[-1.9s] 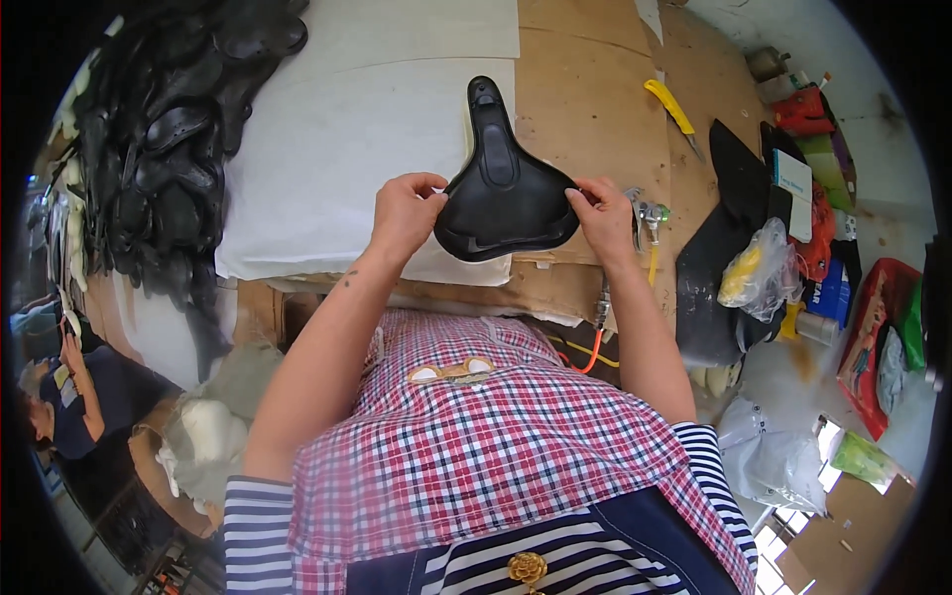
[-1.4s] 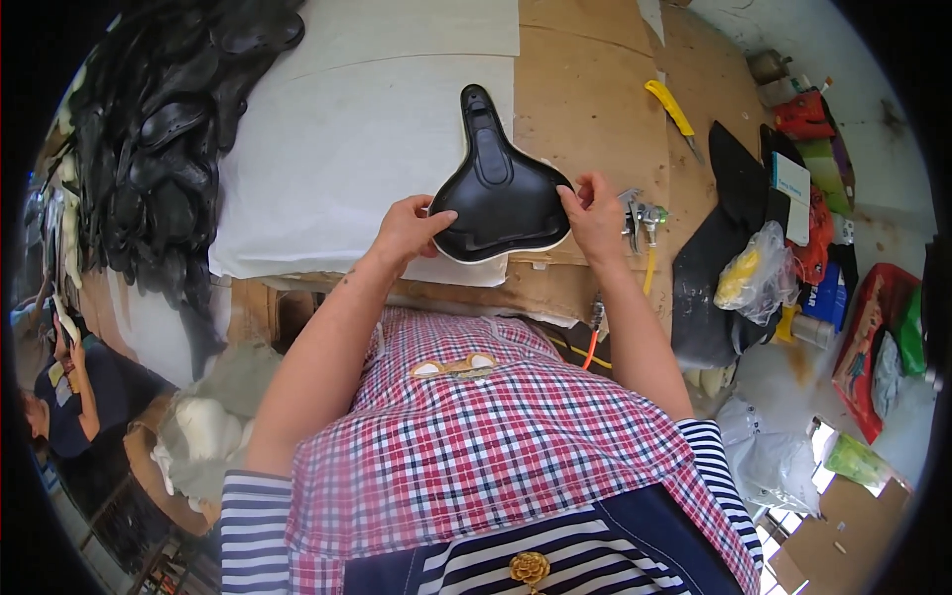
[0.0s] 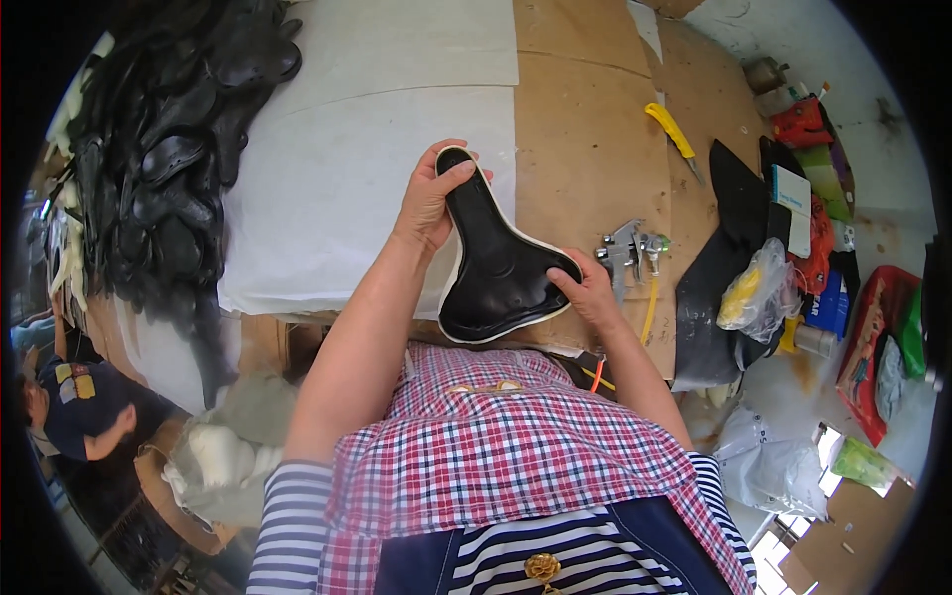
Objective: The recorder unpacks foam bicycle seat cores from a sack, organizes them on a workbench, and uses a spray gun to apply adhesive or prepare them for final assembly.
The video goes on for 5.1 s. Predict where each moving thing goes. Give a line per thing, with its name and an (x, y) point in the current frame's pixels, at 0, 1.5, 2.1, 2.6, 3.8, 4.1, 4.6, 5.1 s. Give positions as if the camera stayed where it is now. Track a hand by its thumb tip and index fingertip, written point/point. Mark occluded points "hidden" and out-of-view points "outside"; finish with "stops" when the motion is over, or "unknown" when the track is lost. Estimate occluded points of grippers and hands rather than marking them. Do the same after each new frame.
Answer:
white foam seat core: (498, 275) (395, 239) (392, 254) (391, 272) (367, 306) (387, 329) (402, 331) (408, 329)
left hand: (471, 165)/(463, 145) (169, 265)/(136, 178) (191, 220)/(191, 131) (207, 218)/(198, 135) (218, 265)/(238, 190) (265, 278)/(307, 197) (262, 286)/(350, 178) (351, 339)/(375, 194)
right hand: (548, 275)/(552, 259) (517, 315)/(537, 319) (475, 358)/(472, 385) (459, 386)/(455, 420) (474, 425)/(429, 437) (433, 324)/(419, 232) (472, 329)/(463, 241) (459, 435)/(425, 373)

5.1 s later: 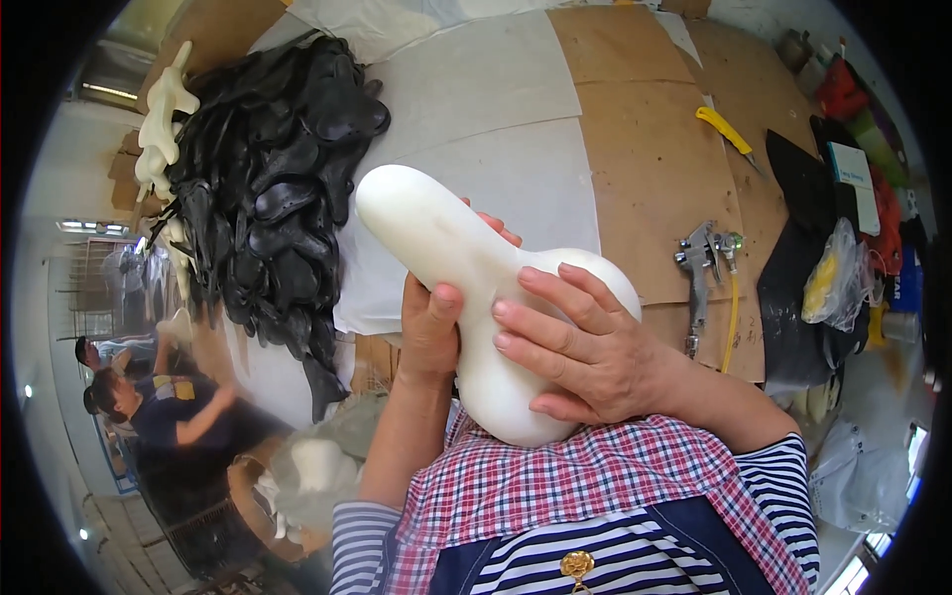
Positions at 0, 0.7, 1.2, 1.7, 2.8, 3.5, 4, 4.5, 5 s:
white foam seat core: (498, 305) (489, 319) (501, 317) (501, 315) (531, 302) (534, 291) (542, 288) (579, 257) (695, 176)
left hand: (450, 296)/(467, 206) (426, 297)/(465, 222) (430, 292)/(469, 211) (416, 281)/(474, 209) (504, 275)/(513, 215) (499, 255)/(525, 196) (498, 259)/(519, 209) (523, 214)/(549, 175) (574, 207)/(556, 183)
right hand: (540, 397)/(511, 340) (533, 339)/(516, 286) (552, 309)/(531, 281) (553, 298)/(524, 283) (539, 267)/(527, 157) (524, 250)/(511, 129) (619, 217)/(595, 185) (644, 278)/(648, 212) (728, 179)/(741, 169)

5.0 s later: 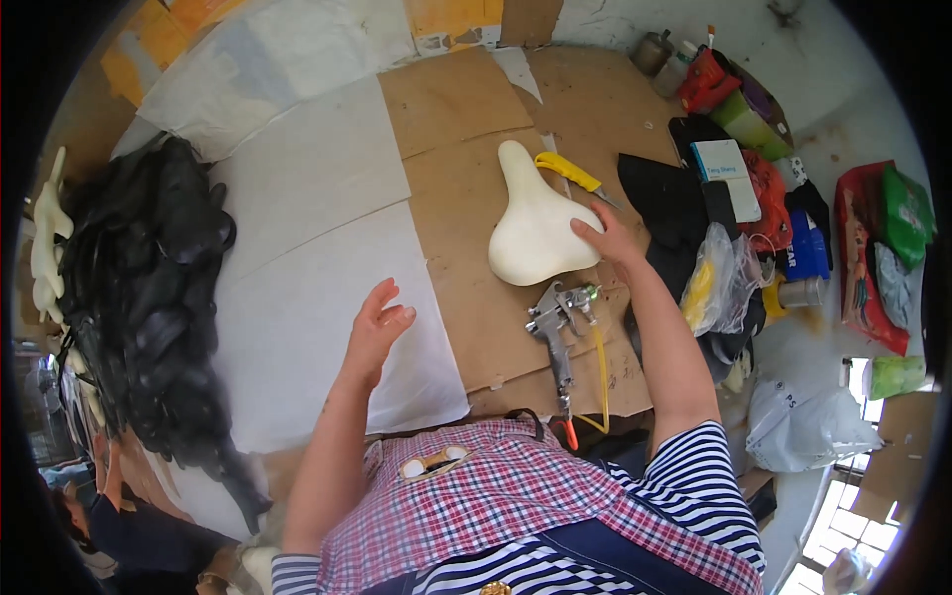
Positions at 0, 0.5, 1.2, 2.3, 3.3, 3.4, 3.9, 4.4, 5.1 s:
white foam seat core: (535, 226) (535, 211) (533, 201) (577, 198) hidden hidden hidden hidden (580, 241)
yellow utility knife: (571, 173) (571, 173) (571, 173) (630, 118) hidden hidden hidden hidden hidden
grey-green woven sack: (277, 577) (277, 577) (277, 577) (277, 577) outside outside outside (307, 584) (307, 584)
short stack of foam seat cores: hidden hidden hidden hidden (277, 573) (277, 573) (277, 573) (277, 574) (246, 585)
left hand: (406, 310)/(389, 282) (489, 140)/(487, 127) (521, 147)/(519, 158) (573, 200)/(554, 180) (341, 584)/(340, 592) outside outside outside outside
right hand: (570, 222)/(586, 203) (529, 269)/(535, 229) (529, 250)/(529, 219) (647, 146)/(656, 128) (298, 559)/(293, 555) (298, 571)/(292, 568) (309, 594)/(291, 593) (306, 591)/outside (269, 591)/(243, 586)

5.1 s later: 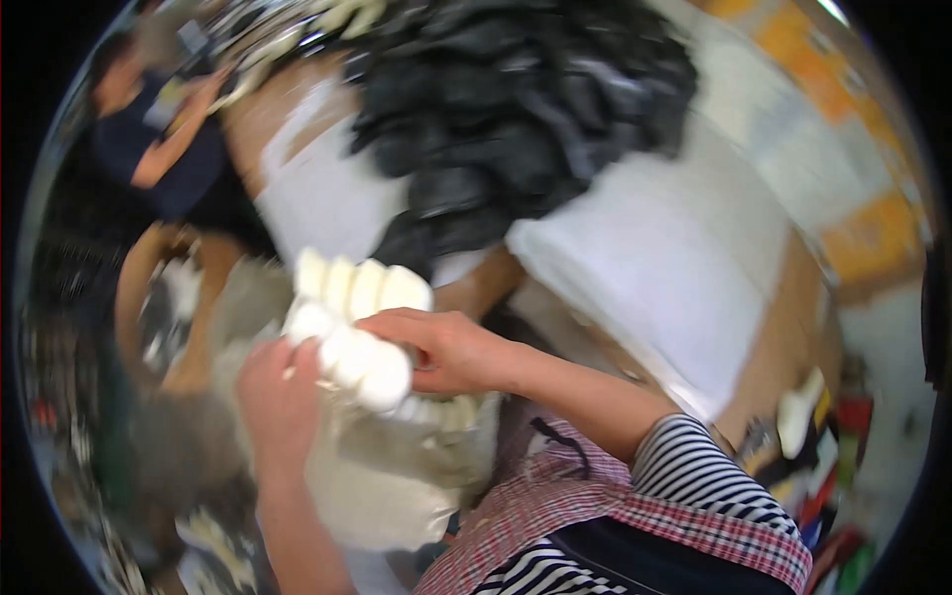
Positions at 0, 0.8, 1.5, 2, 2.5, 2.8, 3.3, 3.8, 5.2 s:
short stack of foam seat cores: (357, 324) (713, 149) (738, 148) stops
long stack of foam seat cores: (439, 414) (439, 414) (439, 414) (376, 422) (365, 426) (361, 439) (361, 449) (358, 414) (411, 410)
left hand: (309, 345)/(305, 356) (747, 157)/(742, 152) (318, 427)/(312, 427) (316, 347)/(316, 345) (284, 341)/(259, 330) (282, 362)/(257, 339) (293, 386)/(285, 359) (277, 413)/(251, 393) (326, 419)/(338, 384)
right hand: (405, 374)/(370, 326) (772, 151)/(780, 146) (449, 374)/(437, 370) (455, 421)/(455, 409) (461, 423)/(472, 403) (461, 431)/(479, 421) (429, 426)/(439, 414) (422, 366)/(421, 341) (476, 374)/(450, 357)

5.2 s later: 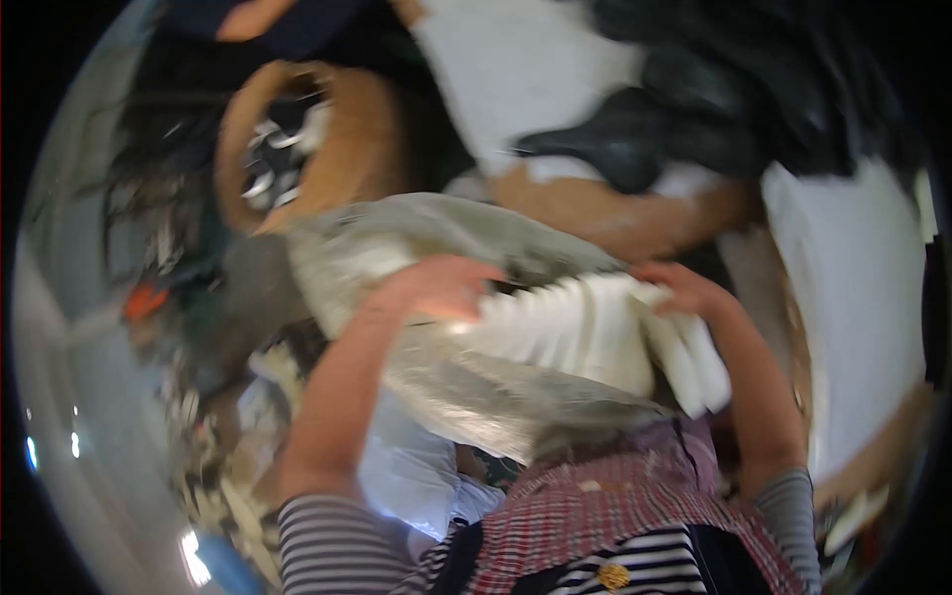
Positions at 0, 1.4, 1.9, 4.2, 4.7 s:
grey-green woven sack: (476, 364) (476, 364) (476, 364) (476, 364) (492, 338)
long stack of foam seat cores: (573, 327) (486, 323) (620, 307) hidden hidden
short stack of foam seat cores: hidden hidden hidden (901, 318) (902, 225)
left hand: (476, 320)/(500, 275) (475, 383)/(463, 357) (418, 404)/(351, 373) unknown
right hand: (660, 317)/(636, 282) (620, 320)/(614, 283) (856, 395)/(922, 321) unknown

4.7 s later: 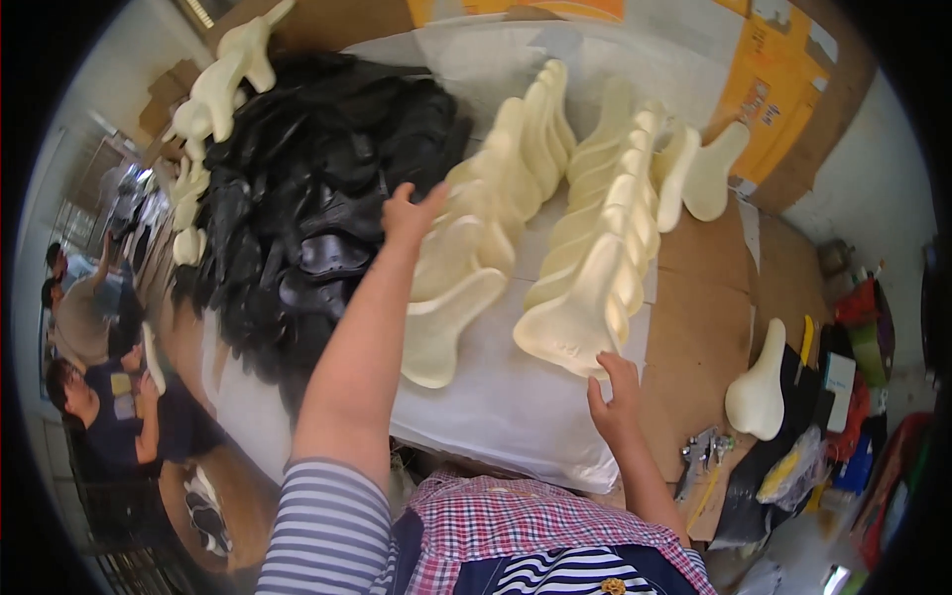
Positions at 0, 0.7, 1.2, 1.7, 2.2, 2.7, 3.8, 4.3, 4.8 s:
grey-green woven sack: (383, 567) (366, 549) (376, 551) (390, 554) (372, 563) stops
long stack of foam seat cores: hidden (314, 570) (314, 570) (314, 570) (339, 586) (318, 585) (277, 589) (416, 479) (707, 319)
left hand: (440, 193)/(406, 188) (339, 506)/(342, 504) outside (377, 592)/(381, 591) (349, 581)/(353, 578) (351, 579)/(358, 574) outside (372, 558)/(327, 557) (669, 399)/(630, 365)
right hand: (593, 380)/(600, 358) (423, 483)/(412, 473) (386, 557)/(380, 554) (435, 572)/(438, 575) (452, 590)/(462, 594) (431, 573)/(437, 576) (369, 557)/(351, 527) (496, 508)/(480, 481) (722, 190)/(735, 164)

